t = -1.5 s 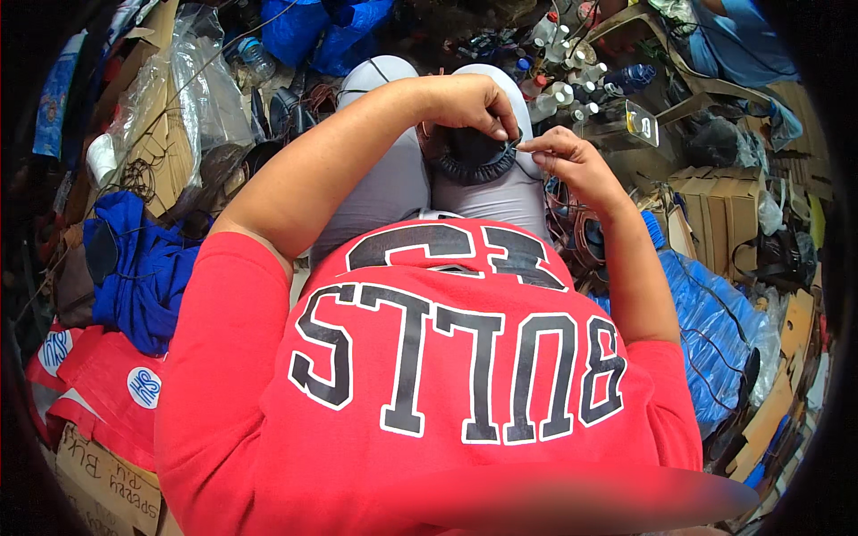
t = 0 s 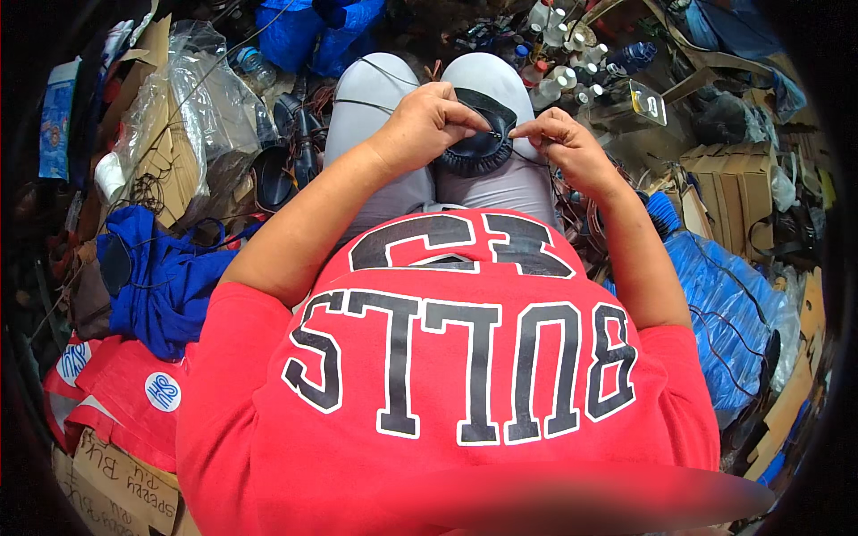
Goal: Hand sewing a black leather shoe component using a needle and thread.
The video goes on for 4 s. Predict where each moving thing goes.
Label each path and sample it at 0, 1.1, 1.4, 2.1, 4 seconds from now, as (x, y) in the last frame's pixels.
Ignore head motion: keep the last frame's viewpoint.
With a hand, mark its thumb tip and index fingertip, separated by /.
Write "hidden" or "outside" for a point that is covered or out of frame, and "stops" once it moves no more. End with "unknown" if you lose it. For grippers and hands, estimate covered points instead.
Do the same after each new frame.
metal sewing needle: (504, 137) (522, 130) hidden hidden hidden
long black thread: (373, 102) (370, 101) (377, 106) (384, 97) (392, 118)
left hand: (467, 134)/(484, 126) (475, 133)/(471, 127) (483, 131)/(487, 125) (484, 129)/(483, 122) (53, 198)/(51, 208)
right hand: (548, 153)/(514, 136) (534, 135)/(540, 134) (545, 170)/(547, 170) (560, 108)/(564, 103) (731, 234)/(732, 230)

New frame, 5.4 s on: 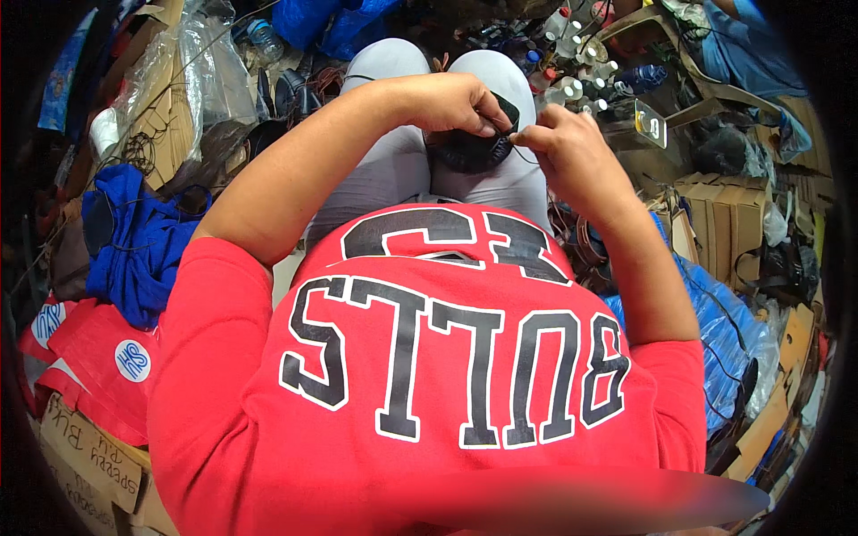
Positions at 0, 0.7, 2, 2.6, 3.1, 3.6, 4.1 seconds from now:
black and brown leather shoe upper: (476, 139) (468, 124) (483, 140) (479, 132) stops
metal sewing needle: (511, 138) hidden (527, 147) (519, 128) (518, 134) (523, 128) (515, 127)
long black thread: (365, 80) (411, 113) (382, 77) (379, 65) (375, 64) stops
left hand: (487, 137)/(505, 131) (384, 118)/(383, 102) (516, 129)/(509, 114) (498, 117)/(511, 113) (499, 118)/(514, 114) stops
right hand: (539, 145)/(523, 139) (516, 151)/(524, 145) (540, 154)/(559, 159) (546, 144)/(535, 132) (541, 145)/(532, 134) (537, 139)/(528, 130) (524, 141)/(519, 130)

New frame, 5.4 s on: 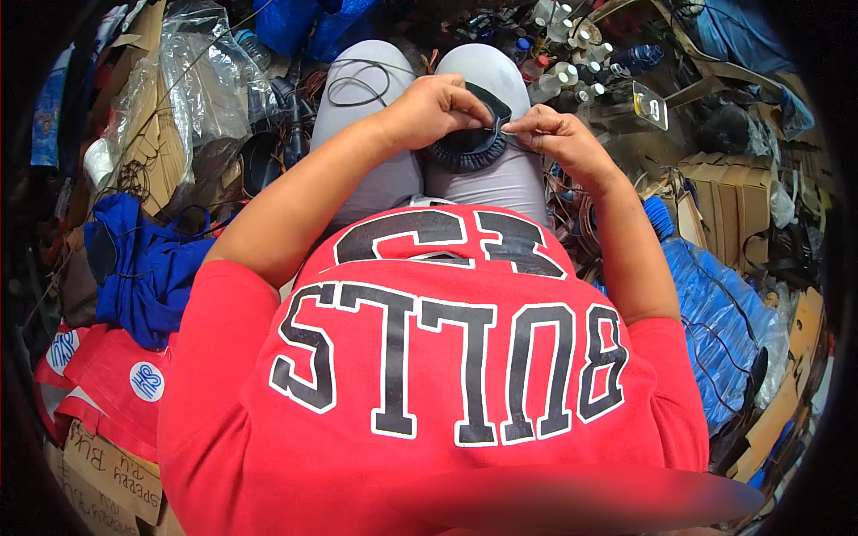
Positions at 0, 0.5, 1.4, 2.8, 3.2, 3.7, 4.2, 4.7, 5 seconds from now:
black and brown leather shoe upper: (471, 137) (475, 134) (476, 137) (471, 132) (462, 121) stops
long black thread: (362, 86) (367, 84) (369, 80) (370, 81) (397, 74) (403, 88) (390, 113) (444, 115) (457, 116)
left hand: (476, 127)/(489, 122) (476, 132)/(483, 119) (486, 133)/(488, 121) (466, 128)/(468, 123) (320, 87)/(324, 91) (246, 115)/(252, 100) (290, 90)/(304, 60) (412, 115)/(405, 120) (435, 90)/(445, 65)
right hand: (522, 142)/(505, 130) (518, 139)/(505, 121) (508, 133)/(507, 128) (521, 135)/(518, 135) (599, 105)/(592, 111) (601, 151)/(596, 140) (629, 173)/(616, 148) (521, 131)/(535, 143) (546, 119)/(531, 99)

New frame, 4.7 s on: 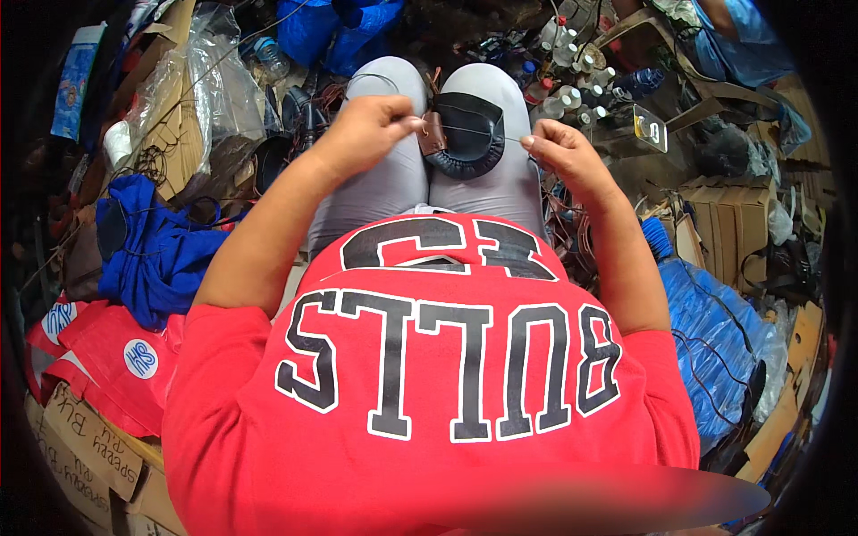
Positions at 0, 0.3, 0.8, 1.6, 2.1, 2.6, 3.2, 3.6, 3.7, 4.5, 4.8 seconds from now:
black and brown leather shoe upper: (464, 134) (464, 134) (466, 146) (467, 154) (471, 137) (463, 136) (463, 136) (471, 140) (471, 139) (478, 122) (479, 123)
metal sewing needle: hidden hidden (503, 138) (497, 136) (460, 144) hidden hidden hidden hidden hidden hidden
long black thread: (449, 129) (460, 130) (388, 71) (389, 75) (371, 107) (374, 85) (373, 104) (355, 113) (355, 116) (370, 113) (367, 113)
left hand: (419, 128)/(413, 133) (442, 104)/(452, 82) (493, 135)/(491, 129) (474, 148)/(499, 140) (455, 147)/(454, 137) (417, 52)/(437, 78) (304, 103)/(310, 76) (436, 176)/(447, 152) (438, 177)/(449, 153) (474, 177)/(482, 149) (470, 167)/(482, 154)
right hand: (519, 145)/(533, 158) (544, 135)/(530, 117) (522, 139)/(515, 132) (524, 142)/(510, 141) (516, 150)/(513, 146) (589, 96)/(578, 112) (589, 132)/(586, 100) (491, 141)/(507, 129) (494, 139)/(509, 128) (501, 122)/(504, 137) (510, 130)/(513, 140)

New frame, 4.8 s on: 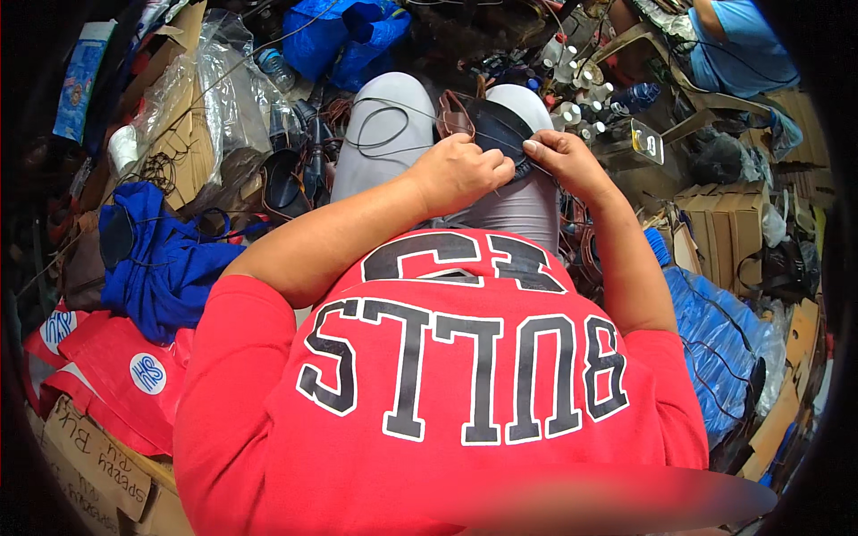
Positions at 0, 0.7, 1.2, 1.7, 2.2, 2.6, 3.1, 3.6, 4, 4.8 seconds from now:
black and brown leather shoe upper: (493, 139) (490, 146) (481, 152) (477, 152) (478, 152) (474, 154) (480, 144) (483, 148) (481, 155) (484, 158)
metal sewing needle: hidden (525, 176) (522, 154) (511, 153) (517, 153) (507, 147) (506, 153) stops
metal sewing needle: hidden hidden hidden hidden hidden hidden (478, 154) (491, 149) (496, 150) hidden
long black thread: (382, 127) (393, 125) (387, 96) (383, 97) (382, 98) (379, 98) (389, 112) (388, 113) (390, 112) (395, 115)
left hand: (483, 182)/(496, 170) (478, 178)/(484, 163) (506, 141)/(508, 137) (497, 141)/(513, 140) (502, 145)/(510, 141) (492, 148)/(506, 143) (454, 148)/(468, 141) (463, 145)/(481, 141) (477, 146)/(492, 143) (491, 156)/(494, 148)
right hand: (522, 147)/(524, 156) (544, 184)/(565, 193) (546, 171)/(537, 159) (532, 170)/(526, 160) (536, 163)/(523, 152) (520, 161)/(514, 150) (524, 178)/(514, 159) (540, 172)/(514, 156) (536, 172)/(511, 157) (512, 162)/(510, 154)

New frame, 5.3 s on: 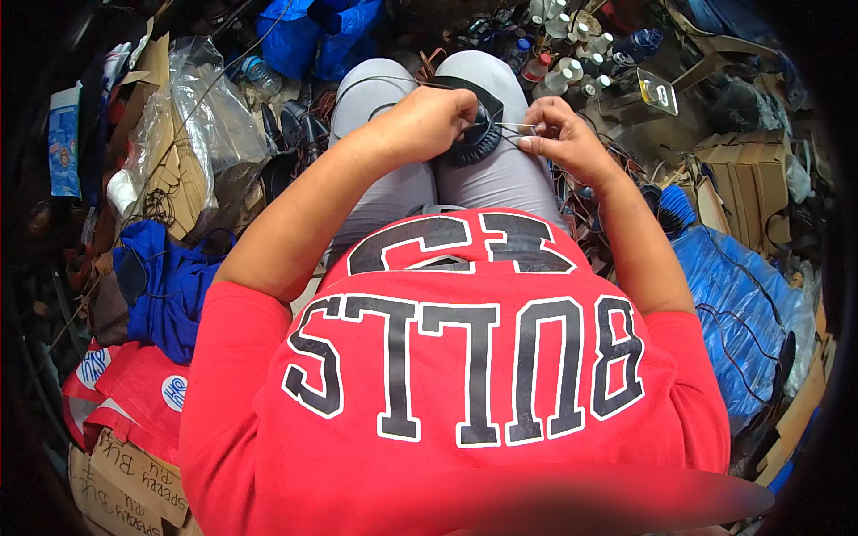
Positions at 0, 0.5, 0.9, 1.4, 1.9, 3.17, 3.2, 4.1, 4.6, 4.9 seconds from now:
black and brown leather shoe upper: (472, 131) (476, 129) (472, 124) (459, 120) (468, 134) (456, 122) (456, 122) (466, 131) stops
metal sewing needle: (512, 125) hidden hidden hidden hidden hidden hidden (501, 123) (493, 128) hidden
long black thread: (373, 91) (381, 83) (378, 83) (384, 116) (379, 109) (395, 136) (398, 137) (523, 138) (514, 144) (479, 135)
left hand: (462, 124)/(464, 119) (472, 127)/(474, 122) (448, 131)/(450, 126) (395, 37)/(417, 45) (496, 116)/(487, 108) (351, 104)/(353, 75) (383, 107)/(389, 79) (487, 121)/(489, 112) (473, 132)/(491, 121) (471, 125)/(490, 111)
right hand: (525, 143)/(526, 130) (551, 113)/(550, 107) (530, 139)/(529, 136) (538, 133)/(522, 130) (564, 163)/(554, 163) (613, 164)/(594, 143) (599, 155)/(581, 135) (514, 131)/(508, 122) (520, 140)/(508, 134) (509, 131)/(498, 128)

